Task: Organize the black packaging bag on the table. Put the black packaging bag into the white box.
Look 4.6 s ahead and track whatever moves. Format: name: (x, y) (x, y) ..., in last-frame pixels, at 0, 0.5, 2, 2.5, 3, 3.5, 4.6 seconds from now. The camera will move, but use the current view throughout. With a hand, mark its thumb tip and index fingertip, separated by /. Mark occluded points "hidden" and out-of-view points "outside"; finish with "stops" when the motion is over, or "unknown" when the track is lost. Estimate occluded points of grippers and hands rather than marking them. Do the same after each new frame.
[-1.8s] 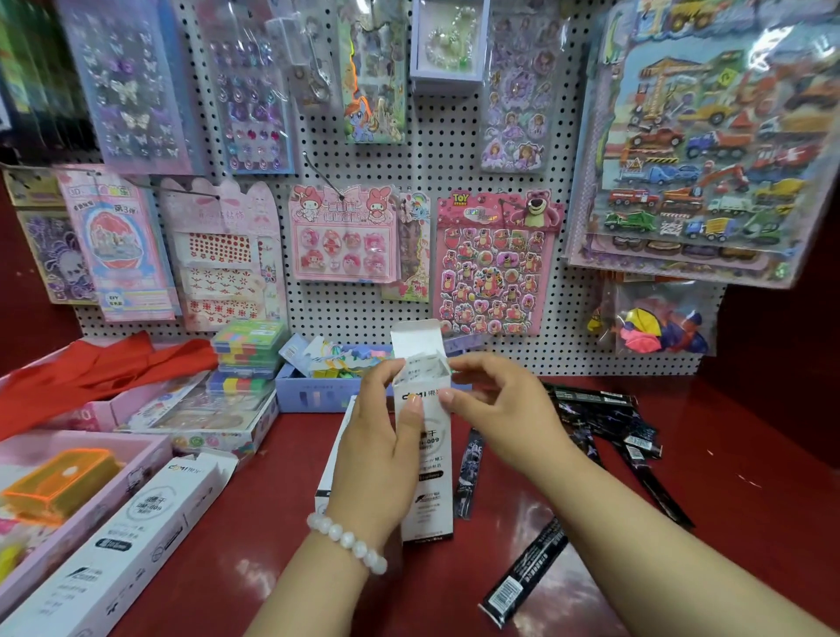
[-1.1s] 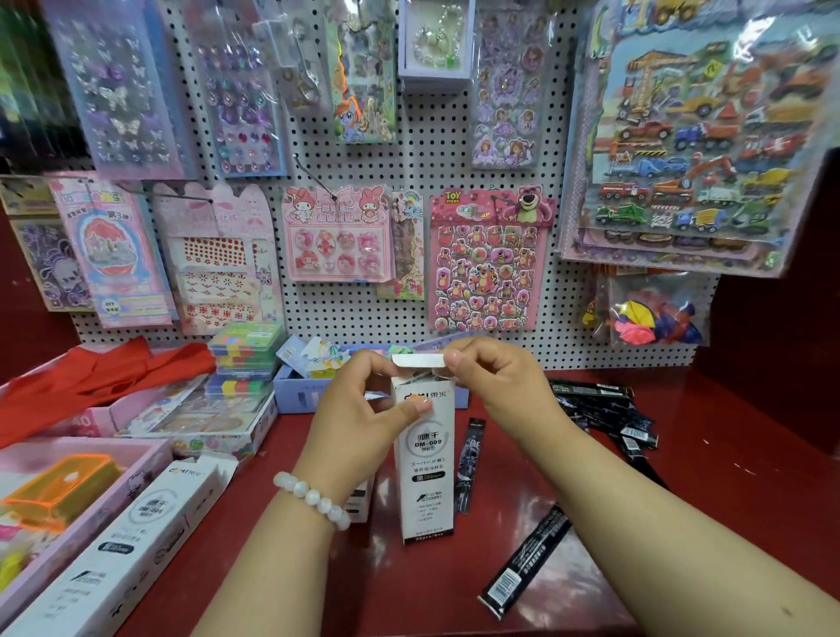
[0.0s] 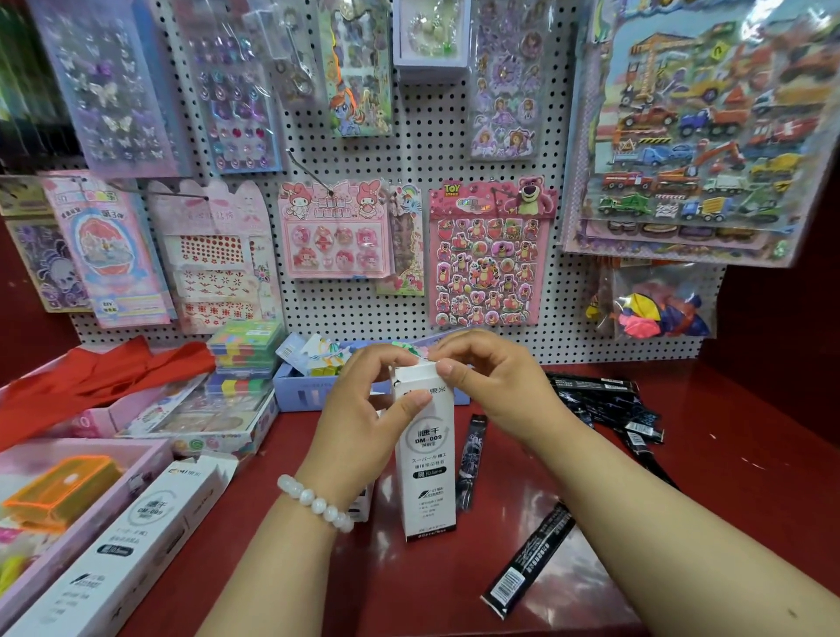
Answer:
white carton with black print: (425, 453) (424, 454) (392, 458) stops
white carton with black print: (131, 548) (131, 548) (131, 548) (97, 581) (328, 466) (487, 479) (491, 457)
bunch of slim black packets: hidden hidden (570, 478) (570, 478) (570, 478) (575, 471) (605, 492)
left hand: (428, 388)/(420, 363) (424, 388)/(422, 383) (314, 453)/(303, 435) (171, 532)/(185, 483) (336, 414)/(326, 381) (476, 444)/(464, 420) (559, 482)/(542, 457)
right hand: (434, 363)/(430, 358) (432, 393)/(424, 376) (387, 440)/(408, 437) (378, 458)/(408, 430) (462, 486)/(477, 449) (547, 536)/(518, 467) (633, 446)/(625, 485)

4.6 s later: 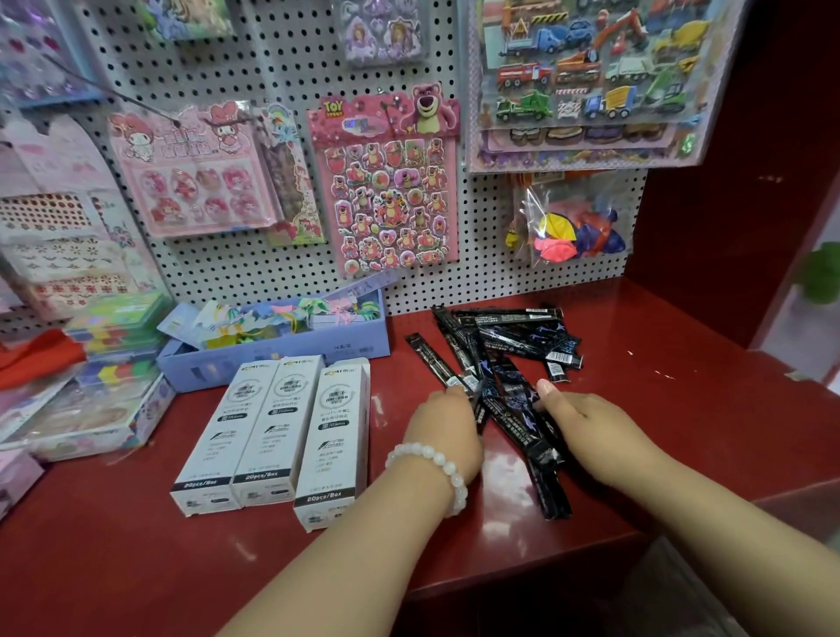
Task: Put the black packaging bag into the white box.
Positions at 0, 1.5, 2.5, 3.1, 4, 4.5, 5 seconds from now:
bunch of slim black packets: (520, 427) (427, 407) (485, 361) (490, 366) (497, 386) (515, 357) (503, 358)
left hand: (474, 424)/(458, 402) (451, 367)/(452, 374) (523, 333)/(516, 342) (510, 393)/(510, 376) (519, 418)/(529, 414) (459, 369)/(448, 358) (385, 394)/(355, 362)
right hand: (541, 379)/(540, 417) (485, 417)/(469, 398) (564, 311)/(561, 280) (471, 354)/(461, 280) (512, 337)/(510, 332) (510, 323)/(511, 343) (497, 324)/(496, 344)

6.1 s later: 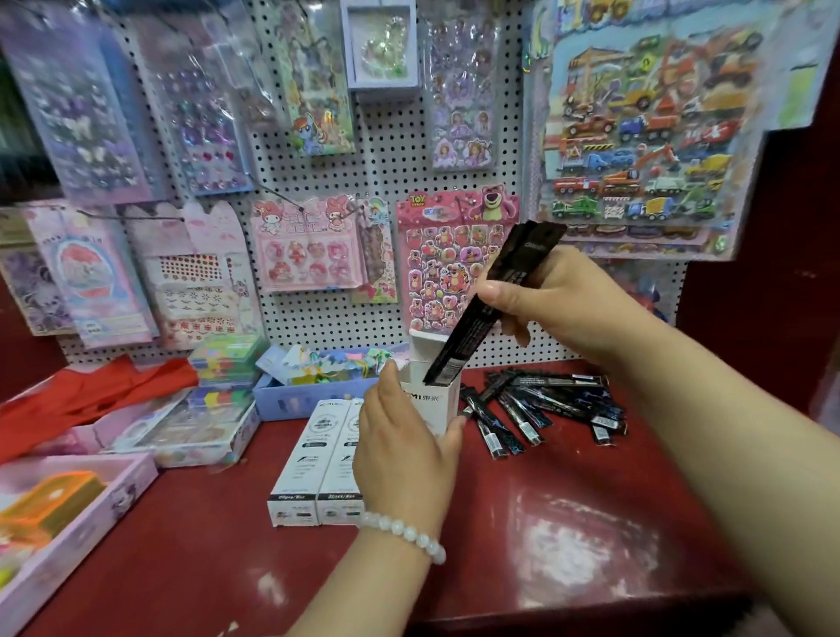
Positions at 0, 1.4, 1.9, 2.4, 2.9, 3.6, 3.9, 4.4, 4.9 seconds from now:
white carton with black print: (430, 420) (415, 465) stops
bunch of slim black packets: (505, 414) (505, 414) (519, 411) (530, 453) (530, 466) (492, 393) (517, 394) (545, 410) (577, 416)
bunch of slim black packets: (567, 398) (567, 398) (570, 395) (599, 465) (600, 469) (590, 457) stops
left hand: (466, 426)/(390, 369) (498, 403)/(463, 407) (504, 390)/(486, 394) (535, 421)/(516, 416) (527, 419)/(502, 445) (495, 353)/(483, 360) (533, 392)/(522, 372) (558, 427)/(556, 419) (581, 463)/(577, 448)
right hand: (472, 284)/(480, 298) (620, 389)/(637, 413) (559, 394)/(567, 370) (560, 434)/(549, 430) (543, 453)/(527, 458) (560, 411)/(550, 410) (562, 372)/(535, 366) (582, 361)/(533, 353) (555, 390)/(566, 395)

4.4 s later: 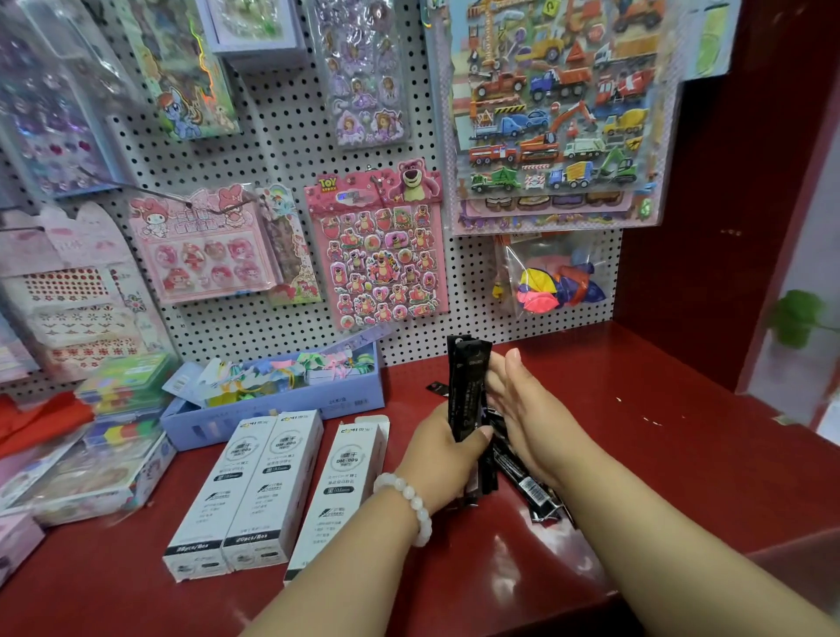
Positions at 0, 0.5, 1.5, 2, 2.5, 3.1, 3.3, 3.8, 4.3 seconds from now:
white carton with black print: (339, 493) (339, 493) (339, 493) (360, 477) (376, 425) (358, 418) (387, 429) (386, 422) (364, 468)
bunch of slim black packets: (469, 414) (503, 416) (503, 402) (513, 369) (482, 297) (431, 373) (421, 369) (392, 378) hidden
left hand: (491, 425)/(489, 416) (515, 463)/(511, 446) (486, 429)/(465, 420) (397, 434)/(354, 382) (391, 449)/(339, 360) (383, 437)/(334, 348) (404, 446)/(373, 350) (419, 434)/(367, 338) (397, 409)/(344, 346)
right hand: (504, 355)/(457, 348) (483, 386)/(494, 392) (496, 378)/(503, 386) (513, 334)/(517, 344) (473, 267)/(494, 263) (412, 383)/(417, 358) (388, 407)/(387, 368) (390, 361)/(394, 354) (426, 316)/(430, 320)

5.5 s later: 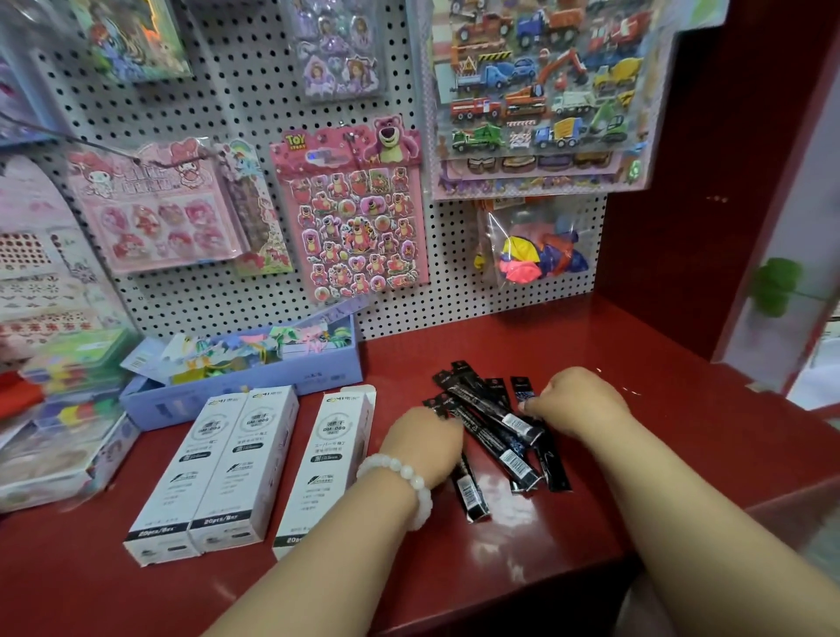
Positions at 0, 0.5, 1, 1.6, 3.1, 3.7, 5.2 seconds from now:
white carton with black print: (325, 468) (325, 468) (325, 468) (325, 468) (325, 468) (325, 468) (373, 403)
bunch of slim black packets: (496, 433) (479, 440) (454, 443) (386, 410) (462, 383) (465, 382) (448, 312)
right hand: (523, 407)/(548, 419) (480, 354)/(458, 409) (487, 347)/(464, 390) (434, 434)/(467, 412) (443, 358)/(456, 358) (446, 378)/(444, 383) (450, 293)/(448, 285)

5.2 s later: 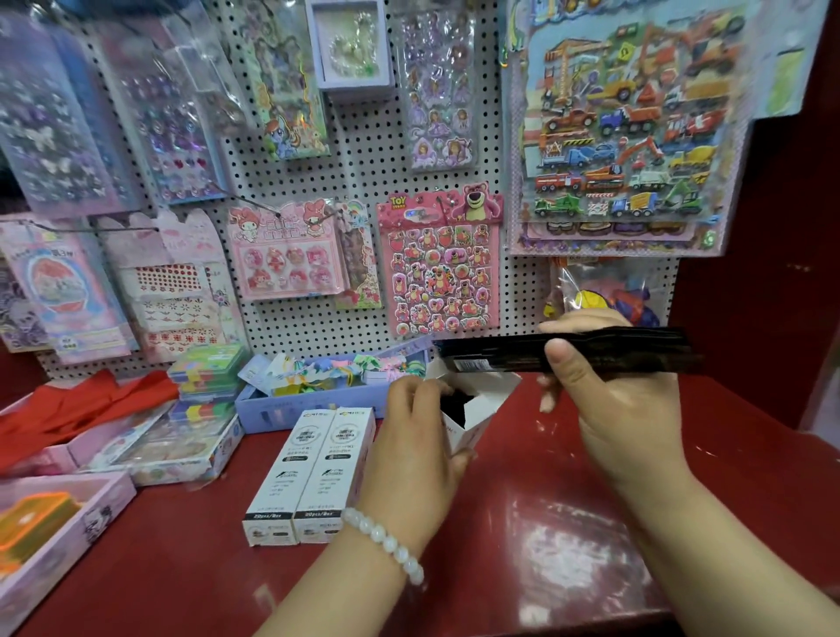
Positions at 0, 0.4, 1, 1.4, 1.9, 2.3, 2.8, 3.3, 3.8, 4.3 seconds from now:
white carton with black print: (459, 427) (454, 422) (454, 423) (452, 431) (441, 425) (434, 425) (419, 428) (425, 442) stops
bunch of slim black packets: (564, 352) (542, 386) (546, 383) (515, 335) (443, 350) (431, 367) (413, 353) hidden hidden hidden
left hand: (474, 454)/(455, 390) (472, 441)/(440, 393) (476, 437)/(444, 392) (472, 441)/(443, 405) (467, 434)/(406, 333) (464, 426)/(388, 327) (454, 392)/(393, 342) (413, 381)/(407, 363) (407, 366)/(404, 340) (417, 398)/(409, 364)
right hand: (549, 338)/(546, 332) (528, 380)/(523, 365) (516, 380)/(518, 373) (494, 333)/(494, 327) (437, 333)/(438, 321) (429, 351)/(427, 346) (423, 326)/(432, 314) (424, 362)/(434, 333) (429, 356)/(423, 353) (419, 410)/(423, 354)

